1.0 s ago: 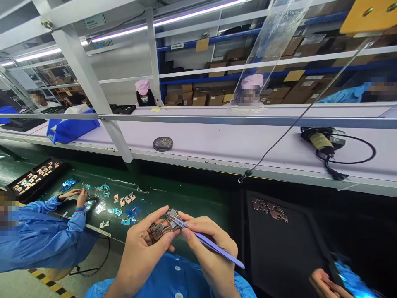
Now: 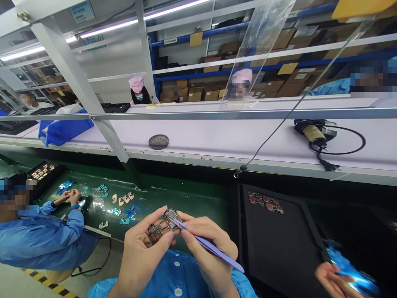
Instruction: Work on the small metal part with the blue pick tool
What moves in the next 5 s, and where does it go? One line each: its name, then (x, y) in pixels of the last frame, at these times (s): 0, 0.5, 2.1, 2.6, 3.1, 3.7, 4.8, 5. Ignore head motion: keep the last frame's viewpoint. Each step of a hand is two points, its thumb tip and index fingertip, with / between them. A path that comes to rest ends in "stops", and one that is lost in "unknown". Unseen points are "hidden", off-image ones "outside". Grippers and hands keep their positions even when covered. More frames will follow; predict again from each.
small metal circuit board part: (163, 225) (162, 229) hidden hidden hidden (133, 274) outside outside
blue pick tool: (210, 246) (207, 262) (289, 273) hidden hidden outside outside outside
right hand: (184, 232)/(185, 233) (181, 240)/(182, 241) (290, 260)/(264, 233) unknown

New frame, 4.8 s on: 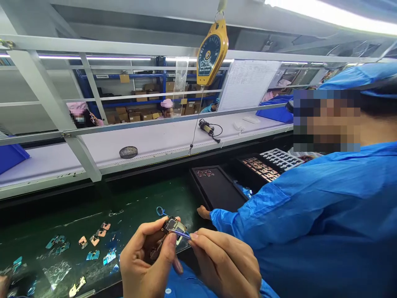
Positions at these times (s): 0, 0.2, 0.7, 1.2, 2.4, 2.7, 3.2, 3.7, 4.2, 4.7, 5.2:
small metal circuit board part: (172, 228) (168, 229) (164, 226) (165, 217) (158, 190) (164, 190) (172, 195) (173, 195) (179, 192) (184, 196) (191, 198)
blue pick tool: (192, 238) (187, 237) (181, 234) (189, 225) (176, 196) (182, 201) (184, 201) (187, 205) (192, 201) (197, 207) (211, 215)
left hand: (177, 229)/(167, 221) (171, 231)/(161, 216) (166, 231)/(163, 218) (167, 217)/(165, 205) (163, 188)/(159, 181) (169, 189)/(166, 181) (181, 194)/(180, 194) (184, 194)/(181, 195) (190, 192)/(184, 195) (191, 192)/(187, 200) (198, 200)/(189, 200)
right hand: (197, 240)/(192, 240) (191, 239)/(186, 238) (185, 236)/(180, 236) (188, 228)/(186, 224) (176, 196)/(174, 195) (179, 198)/(177, 202) (184, 196)/(187, 210) (185, 198)/(191, 214) (192, 196)/(189, 210) (196, 199)/(190, 206) (213, 207)/(202, 217)

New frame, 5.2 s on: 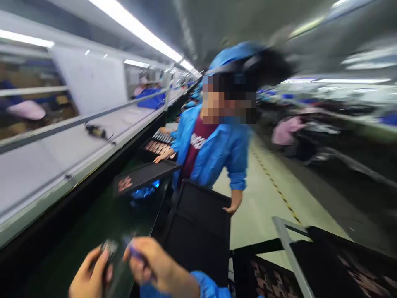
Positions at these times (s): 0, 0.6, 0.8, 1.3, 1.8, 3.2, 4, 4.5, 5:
small metal circuit board part: (108, 249) hidden hidden hidden hidden outside outside outside outside
blue pick tool: (136, 252) outside hidden hidden hidden outside outside outside outside
right hand: (133, 245)/(129, 261) outside unknown

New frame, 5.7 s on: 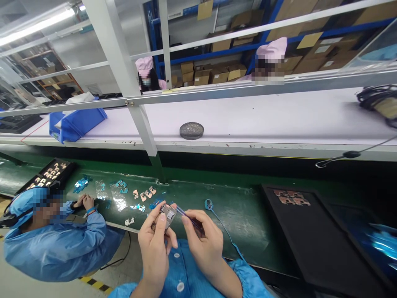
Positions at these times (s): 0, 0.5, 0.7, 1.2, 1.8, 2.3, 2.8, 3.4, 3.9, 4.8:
small metal circuit board part: (166, 216) (167, 216) (167, 217) (167, 220) (163, 221) (164, 218) (201, 213) outside outside outside
blue pick tool: (189, 218) (183, 216) (182, 217) (188, 217) (184, 226) (198, 207) (223, 234) outside outside outside
left hand: (165, 213)/(164, 203) (168, 213)/(166, 203) (168, 214)/(166, 204) (167, 215)/(166, 207) (163, 219)/(162, 208) (164, 217)/(163, 207) (200, 209)/(193, 197) outside/(238, 283) outside outside
right hand: (188, 217)/(185, 217) (184, 218)/(180, 217) (184, 220)/(180, 219) (189, 216)/(189, 225) (180, 226)/(178, 226) (200, 211)/(200, 217) (215, 224)/(213, 222) outside outside outside

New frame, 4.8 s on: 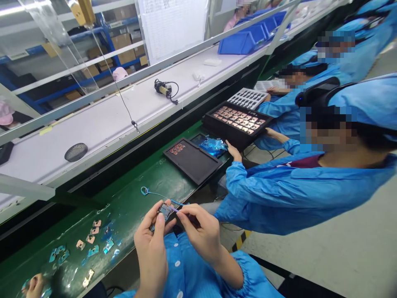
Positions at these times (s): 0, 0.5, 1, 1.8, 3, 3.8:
small metal circuit board part: (164, 214) (165, 203) (186, 185) (109, 198) (107, 173) (131, 230)
blue pick tool: (181, 213) (188, 199) (196, 185) (130, 161) (126, 155) (139, 230)
left hand: (162, 210)/(160, 201) (164, 198)/(160, 196) (186, 185)/(181, 183) (109, 194)/(101, 192) (108, 160)/(109, 151) (120, 223)/(124, 227)
right hand: (179, 214)/(178, 217) (171, 208)/(175, 215) (203, 190)/(198, 195) (131, 164)/(129, 163) (129, 158)/(124, 155) (131, 232)/(136, 237)

